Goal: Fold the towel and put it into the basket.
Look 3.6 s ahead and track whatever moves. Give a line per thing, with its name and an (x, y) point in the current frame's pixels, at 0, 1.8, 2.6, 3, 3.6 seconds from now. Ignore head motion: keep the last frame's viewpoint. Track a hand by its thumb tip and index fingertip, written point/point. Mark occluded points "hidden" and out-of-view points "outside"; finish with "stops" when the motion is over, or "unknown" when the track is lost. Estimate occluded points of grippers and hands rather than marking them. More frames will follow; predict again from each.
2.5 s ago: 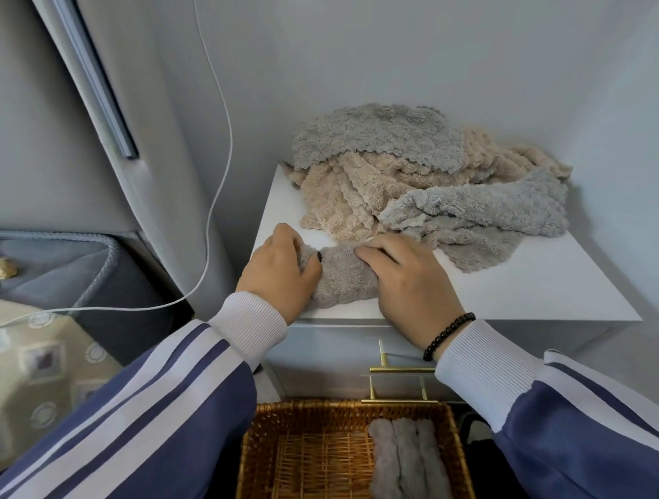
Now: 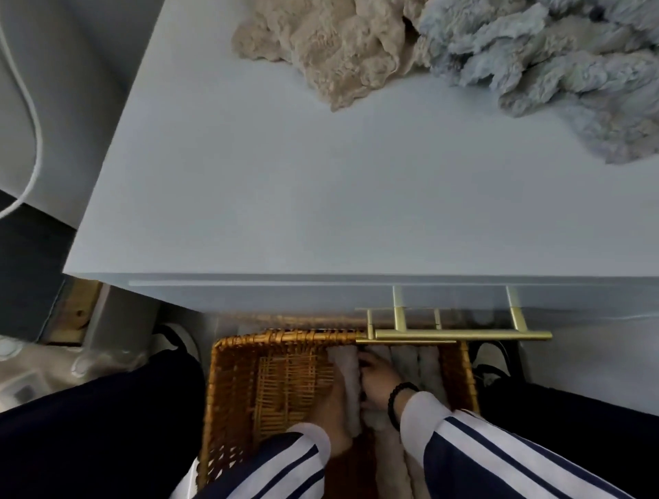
small gray fluffy towel: (348, 386) (355, 377) (356, 349) stops
beige fluffy towel: (329, 41) (329, 41) (329, 41) (329, 41) outside
left hand: (354, 423)/(337, 368) (344, 412)/(341, 383) (328, 442)/(343, 355) (372, 254)/(416, 243) (359, 8)/outside
right hand: (354, 369)/(344, 365) (365, 391)/(354, 367) (462, 395)/(423, 340) (479, 222)/(427, 203) (382, 90)/outside

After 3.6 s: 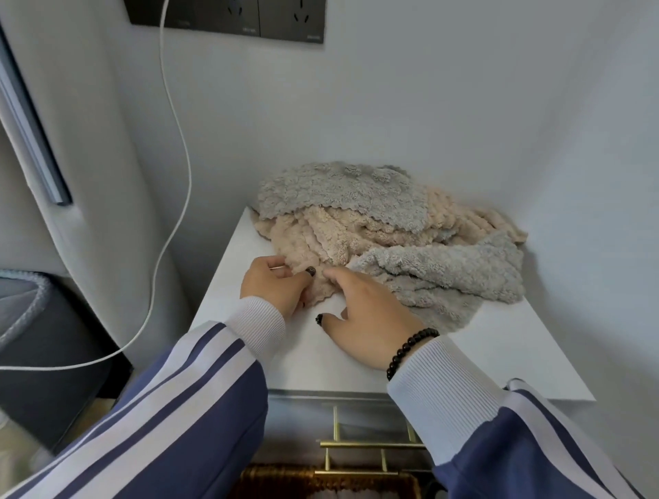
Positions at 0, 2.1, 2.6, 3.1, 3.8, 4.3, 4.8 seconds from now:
beige fluffy towel: (314, 247) (208, 216) (254, 267) (295, 314) (353, 308) (374, 336) (388, 363)
pile of gray and beige towels: (402, 235) (390, 246) (405, 251) (407, 231) (410, 249) stops
left hand: (313, 270)/(289, 258) (189, 207)/(228, 198) unknown
right hand: (317, 308)/(317, 261) (422, 239)/(428, 255) (315, 356)/(327, 268) (344, 259)/(349, 260) (386, 224)/(389, 223) (447, 221)/(431, 218) (575, 363)/(499, 320)

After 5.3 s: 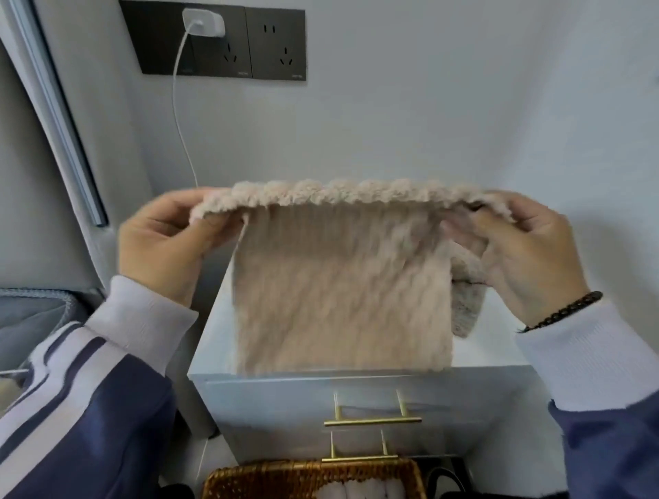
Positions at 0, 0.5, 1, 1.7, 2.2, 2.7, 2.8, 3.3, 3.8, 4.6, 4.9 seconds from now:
beige fluffy towel: (345, 268) (329, 335) (325, 391) (325, 364) (326, 362) (326, 364) (325, 366) (324, 326) (317, 339) (317, 336) (313, 334)
left hand: (231, 205)/(230, 199) (219, 332)/(235, 312) (228, 364)/(237, 362) (248, 315)/(241, 329) (249, 307)/(233, 315) (257, 322)/(243, 320) (255, 319)/(239, 325) (234, 275)/(225, 278) (239, 310)/(237, 311) (289, 335)/(289, 302) (300, 357)/(293, 300)
right hand: (465, 210)/(460, 203) (478, 347)/(452, 354) (422, 366)/(465, 391) (408, 324)/(438, 331) (412, 315)/(427, 331) (402, 328)/(406, 316) (406, 328)/(405, 317) (412, 273)/(421, 263) (399, 309)/(422, 323) (346, 321)/(331, 286) (328, 338)/(332, 296)

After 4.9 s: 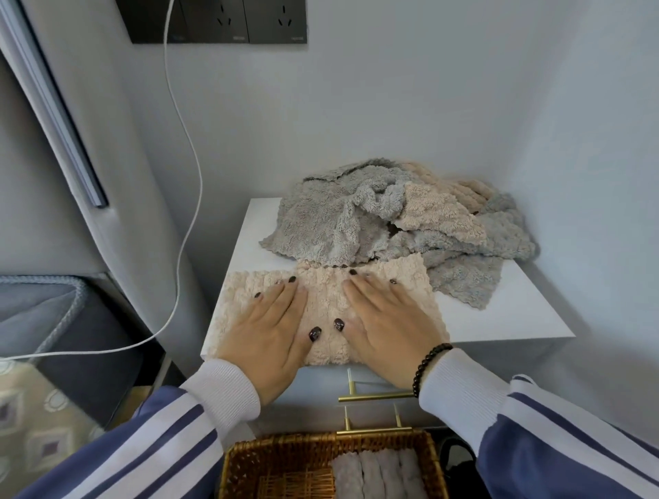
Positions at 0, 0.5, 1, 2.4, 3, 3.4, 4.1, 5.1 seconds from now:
beige fluffy towel: (325, 312) (325, 311) (323, 275) (336, 334) (314, 329) (326, 307) (344, 339) (317, 315)
left hand: (313, 334)/(303, 278) (260, 348)/(285, 307) (221, 262)/(232, 254) (317, 278)/(340, 301) (292, 269)/(316, 287) (280, 261)/(304, 267) (315, 283)/(316, 295) (305, 312)/(288, 266)
right hand: (341, 315)/(342, 273) (399, 343)/(367, 290) (419, 244)/(429, 259) (332, 321)/(348, 304) (340, 337)/(305, 291) (350, 304)/(342, 286) (360, 310)/(376, 279) (325, 312)/(330, 264)

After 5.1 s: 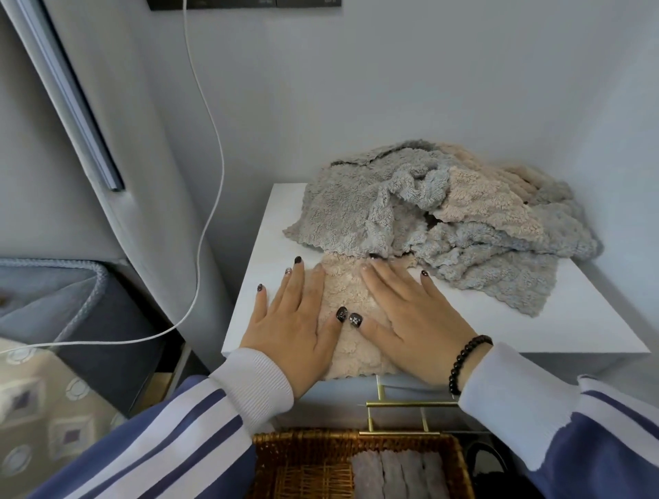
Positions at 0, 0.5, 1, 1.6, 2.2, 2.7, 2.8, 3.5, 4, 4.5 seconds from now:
beige fluffy towel: (348, 314) (356, 318) (342, 302) (339, 320) (341, 332) (350, 343) (352, 357) (344, 486) outside outside
left hand: (336, 312)/(316, 258) (333, 308)/(304, 269) (308, 309)/(318, 276) (295, 326)/(327, 276) (330, 344)/(333, 276) (327, 376)/(330, 331) (329, 387)/(330, 341) outside/(332, 452) outside outside
right hand: (358, 312)/(361, 258) (374, 311)/(374, 260) (366, 292)/(364, 261) (393, 315)/(365, 286) (367, 329)/(371, 337) (365, 359)/(350, 301) (370, 374)/(350, 317) outside/(364, 468) outside outside

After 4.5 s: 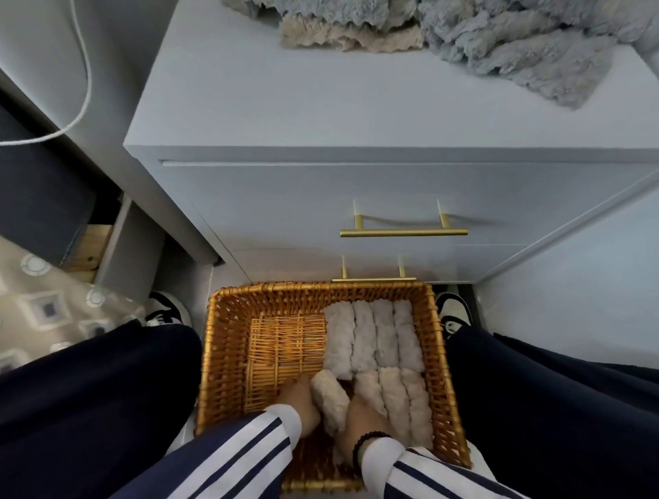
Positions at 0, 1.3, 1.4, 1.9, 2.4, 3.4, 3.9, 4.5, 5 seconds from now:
small gray fluffy towel: (339, 339) (342, 340) (343, 341) (346, 336) (344, 336) (349, 342) (350, 342) (346, 333) (344, 355)
beige fluffy towel: (332, 401) (334, 387) (335, 385) hidden hidden hidden hidden (345, 412) (345, 412)
left hand: (320, 406)/(314, 382) (333, 321)/(336, 309) (340, 319)/(338, 307) (362, 341)/(332, 305) (361, 336)/(333, 306) (380, 306)/(370, 317) (386, 306)/(381, 320) (371, 288)/(340, 302) (359, 264)/(347, 271)
right hand: (337, 430)/(354, 401) (330, 435)/(325, 415) (333, 432)/(325, 402) (326, 421)/(315, 387) (335, 433)/(321, 396) unknown

